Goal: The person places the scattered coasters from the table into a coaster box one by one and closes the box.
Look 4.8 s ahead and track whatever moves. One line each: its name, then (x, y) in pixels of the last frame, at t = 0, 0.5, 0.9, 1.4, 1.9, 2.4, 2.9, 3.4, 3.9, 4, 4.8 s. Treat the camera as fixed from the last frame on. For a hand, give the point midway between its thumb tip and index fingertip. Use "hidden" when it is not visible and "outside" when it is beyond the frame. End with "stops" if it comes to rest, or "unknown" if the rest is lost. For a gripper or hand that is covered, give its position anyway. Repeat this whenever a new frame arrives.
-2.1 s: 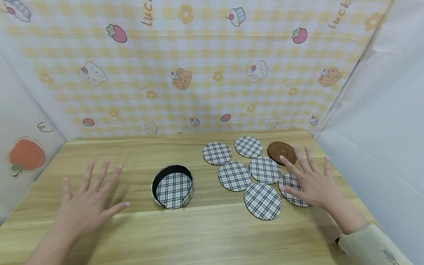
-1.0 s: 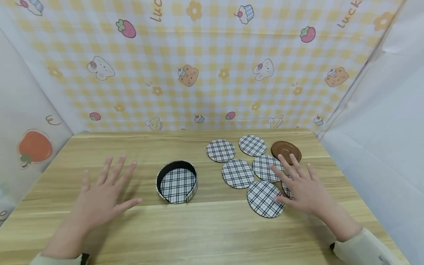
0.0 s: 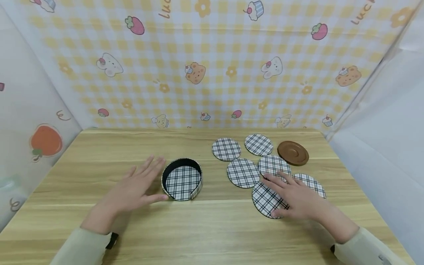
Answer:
round plaid coaster: (269, 199) (269, 199) (269, 199) (269, 199) (264, 194) (250, 185) (229, 180) (208, 176) (189, 175) (184, 175) (179, 177)
right hand: (264, 198) (265, 203) (267, 203) (266, 202) (261, 196) (246, 187) (225, 183) (203, 180) (184, 179) (181, 179) (175, 181)

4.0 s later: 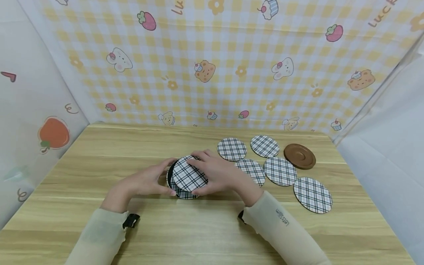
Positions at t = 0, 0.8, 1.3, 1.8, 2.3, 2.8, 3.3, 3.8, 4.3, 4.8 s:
round plaid coaster: (251, 172) (251, 172) (251, 172) (251, 172) (251, 172) (251, 172) (251, 172) (249, 176) (246, 175) (239, 174)
right hand: (186, 177) (180, 180) (184, 177) (204, 173) (228, 172) (241, 174) (242, 176) (242, 177) (240, 176) (232, 175)

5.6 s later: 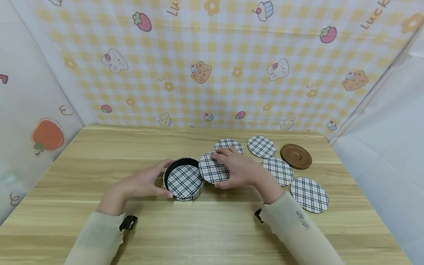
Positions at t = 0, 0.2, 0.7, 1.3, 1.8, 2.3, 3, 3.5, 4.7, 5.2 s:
round plaid coaster: (215, 168) (208, 168) (193, 171) (182, 174) (181, 175) (183, 180) stops
round plaid coaster: (229, 144) (229, 144) (229, 144) (229, 144) (229, 144) (229, 144) (229, 144) (229, 144) (227, 151) (230, 154)
right hand: (210, 171) (203, 172) (188, 176) (178, 180) (176, 182) (183, 178) (207, 164) (218, 154) (223, 155) (226, 158)

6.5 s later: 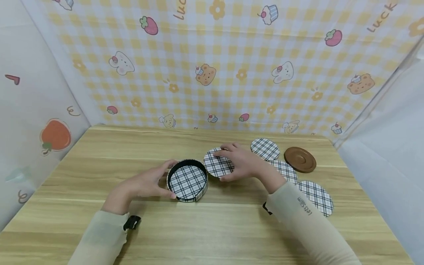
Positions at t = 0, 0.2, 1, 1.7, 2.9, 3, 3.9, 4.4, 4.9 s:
round plaid coaster: (219, 162) (214, 164) (188, 174) (183, 178) (188, 180) stops
right hand: (214, 167) (209, 169) (184, 180) (179, 185) (214, 175) (219, 175) (273, 179) (292, 187) (301, 199)

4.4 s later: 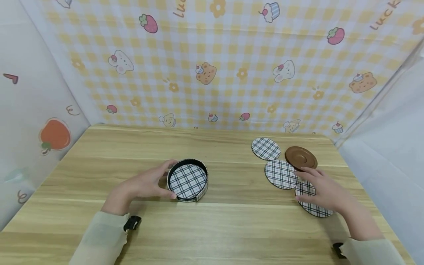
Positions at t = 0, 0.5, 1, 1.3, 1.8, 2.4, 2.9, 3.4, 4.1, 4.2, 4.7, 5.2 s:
round plaid coaster: (313, 199) (313, 199) (313, 198) (313, 198) (311, 195) (297, 189) (282, 185) (266, 181) (237, 175) (232, 175) (210, 173) (189, 176)
right hand: (293, 187) (302, 199) (303, 201) (303, 201) (302, 199) (288, 192) (273, 188) (257, 185) (228, 178) (224, 178) (203, 178) (183, 181)

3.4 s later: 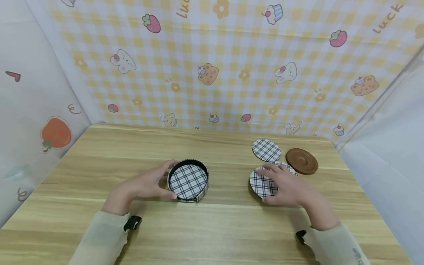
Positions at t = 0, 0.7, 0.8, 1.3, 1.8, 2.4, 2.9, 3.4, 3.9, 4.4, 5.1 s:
round plaid coaster: (266, 183) (238, 176) (233, 176) (211, 174) (190, 176) (184, 178) (183, 179) (186, 181) stops
right hand: (258, 186) (228, 179) (224, 179) (203, 179) (184, 181) (177, 184) (176, 187) (182, 184) (205, 177) (237, 172) (274, 177)

